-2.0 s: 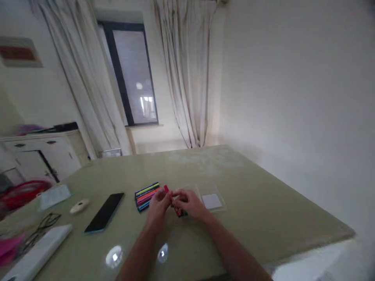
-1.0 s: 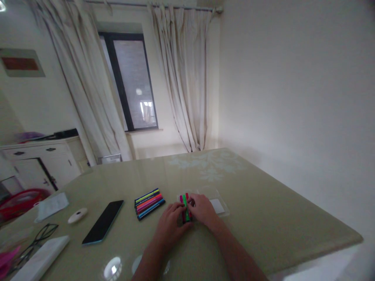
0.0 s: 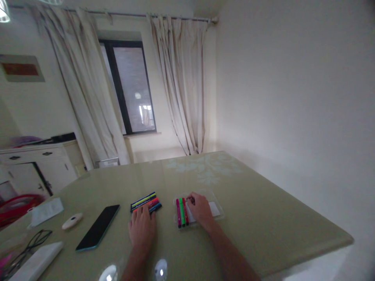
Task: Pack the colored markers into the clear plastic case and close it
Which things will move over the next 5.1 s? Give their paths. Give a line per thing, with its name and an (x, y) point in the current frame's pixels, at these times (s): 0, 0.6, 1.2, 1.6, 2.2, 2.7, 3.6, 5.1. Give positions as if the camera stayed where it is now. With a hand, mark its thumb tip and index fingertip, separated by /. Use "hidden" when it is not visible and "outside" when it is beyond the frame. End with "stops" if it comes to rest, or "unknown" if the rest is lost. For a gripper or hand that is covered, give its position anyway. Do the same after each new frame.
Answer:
black marker: (154, 211) (172, 205) (173, 203) (188, 203) (187, 209) (188, 214) stops
light blue marker: (154, 208) (154, 208) (154, 208) (154, 208) (154, 208) (152, 209) (177, 203) (190, 207)
left hand: (152, 211)/(151, 208) (176, 206)/(177, 204) (179, 207)/(177, 206) (189, 227)/(189, 213) (187, 227)/(192, 215) (149, 211)/(149, 206) (176, 202)/(177, 204) (191, 224)/(196, 217)
right hand: (189, 200)/(186, 201) (178, 198)/(177, 205) (179, 199)/(177, 197) (191, 197)/(188, 198) (190, 205)/(189, 206) (192, 197)/(190, 199) (176, 201)/(176, 204) (192, 203)/(192, 204)

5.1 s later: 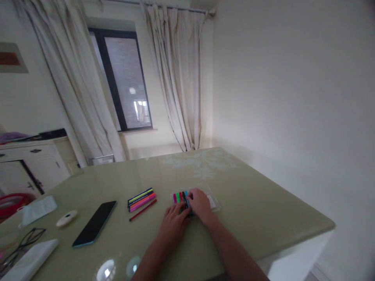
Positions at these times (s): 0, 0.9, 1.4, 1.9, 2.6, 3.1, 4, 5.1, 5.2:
brown marker: (143, 211) (177, 195) (180, 193) (190, 198) (194, 198) stops
pink marker: (143, 204) (143, 204) (143, 204) (143, 204) (148, 202) (179, 193) (194, 189) stops
left hand: (188, 217)/(193, 210) (175, 201)/(175, 199) (178, 204)/(179, 202) (188, 220)/(195, 208) (143, 207)/(144, 203) (177, 196)/(180, 195) (192, 202)/(191, 195) stops
right hand: (189, 197)/(188, 198) (179, 190)/(178, 193) (181, 189)/(178, 189) (192, 197)/(190, 196) (192, 191)/(191, 195) (178, 191)/(176, 194) (191, 186)/(189, 186) (191, 187)/(188, 185) (194, 184)/(191, 182)

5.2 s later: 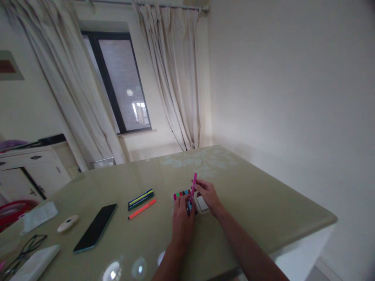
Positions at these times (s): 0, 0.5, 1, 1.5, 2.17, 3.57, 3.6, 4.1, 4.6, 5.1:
pink marker: (193, 189) (196, 196) (198, 199) stops
orange marker: (142, 209) (142, 209) (142, 209) (161, 197) (184, 199) (201, 194) (201, 195) (202, 200) stops
dark green marker: (142, 201) (142, 201) (142, 201) (142, 201) (142, 201) (142, 201) (142, 201) (142, 201) (156, 198) (197, 185)
left hand: (191, 204)/(192, 196) (198, 212)/(201, 205) (191, 205)/(194, 198) (164, 198)/(167, 195) (185, 201)/(184, 199) (200, 210)/(204, 204) (200, 210)/(204, 205) (167, 197)/(169, 192) (152, 200)/(154, 198) (194, 194)/(196, 187)
right hand: (194, 183)/(191, 182) (197, 194)/(196, 195) (196, 191)/(196, 196) (191, 191)/(190, 194) (189, 189)/(187, 190) (198, 192)/(196, 191) (199, 192)/(197, 191) (200, 192)/(198, 195) (196, 189)/(195, 192) (199, 179)/(195, 183)

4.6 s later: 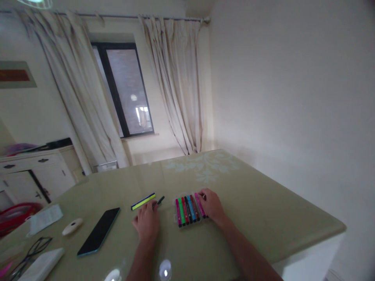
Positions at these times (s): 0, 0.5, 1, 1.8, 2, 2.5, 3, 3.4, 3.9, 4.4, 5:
dark green marker: (158, 202) (200, 190) (204, 190) (204, 200) (201, 203) stops
purple marker: (144, 207) (144, 207) (158, 215) (151, 217) (151, 217) (175, 199) (192, 195) (192, 196) (211, 190) (202, 201) (203, 202)
left hand: (155, 205)/(157, 203) (196, 199)/(198, 192) (152, 218)/(154, 218) (207, 214)/(211, 210) (171, 205)/(169, 197) (174, 200)/(175, 197) (188, 203)/(187, 200) (187, 204)/(187, 202) (207, 222)/(210, 211) (201, 219)/(205, 208) (201, 220)/(207, 214)
right hand: (198, 194)/(197, 197) (201, 184)/(197, 188) (204, 182)/(201, 187) (204, 197)/(203, 200) (203, 193)/(202, 196) (192, 196)/(189, 198) (193, 191)/(190, 190) (193, 194)/(189, 190) (211, 184)/(207, 185) (202, 196)/(200, 194) (204, 199)/(203, 199)

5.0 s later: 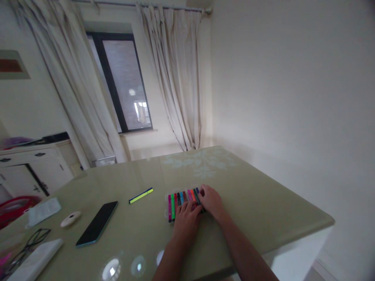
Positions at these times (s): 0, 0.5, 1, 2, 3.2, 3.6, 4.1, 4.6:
yellow marker: (141, 196) (141, 196) (147, 196) (186, 192) (199, 189) (203, 193) (202, 195) (201, 198)
left hand: (197, 213)/(203, 207) (198, 209)/(202, 207) (144, 202)/(145, 196) (181, 204)/(184, 196) (198, 200)/(199, 195) (201, 211)/(205, 207) (201, 211)/(206, 207) (192, 198)/(195, 197)
right hand: (201, 193)/(200, 194) (201, 194)/(200, 196) (200, 190)/(199, 192) (187, 189)/(185, 191) (199, 184)/(198, 188) (202, 188)/(200, 188) (201, 193)/(200, 193) (202, 192)/(201, 194)

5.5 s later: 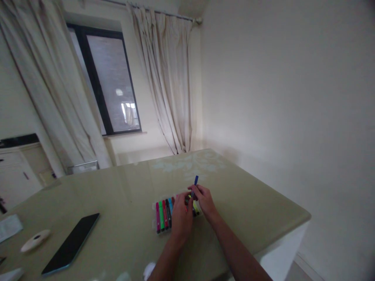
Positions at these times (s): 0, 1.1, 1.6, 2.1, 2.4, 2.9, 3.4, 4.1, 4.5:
clear plastic marker case: (178, 212) (176, 213) (176, 209) (173, 201) (172, 199) (169, 199) (174, 200) (175, 200) (181, 204)
dark blue marker: (194, 189) (193, 199) (195, 202) hidden hidden hidden hidden hidden hidden
left hand: (191, 199)/(192, 195) (195, 218)/(198, 213) (160, 205)/(153, 205) unknown
right hand: (192, 184)/(188, 190) (193, 197)/(193, 199) (194, 194)/(194, 196) (185, 198)/(175, 192) (175, 209)/(168, 197) (170, 210)/(163, 200) (179, 196)/(174, 186) (181, 193)/(177, 185) (189, 187)/(184, 189)

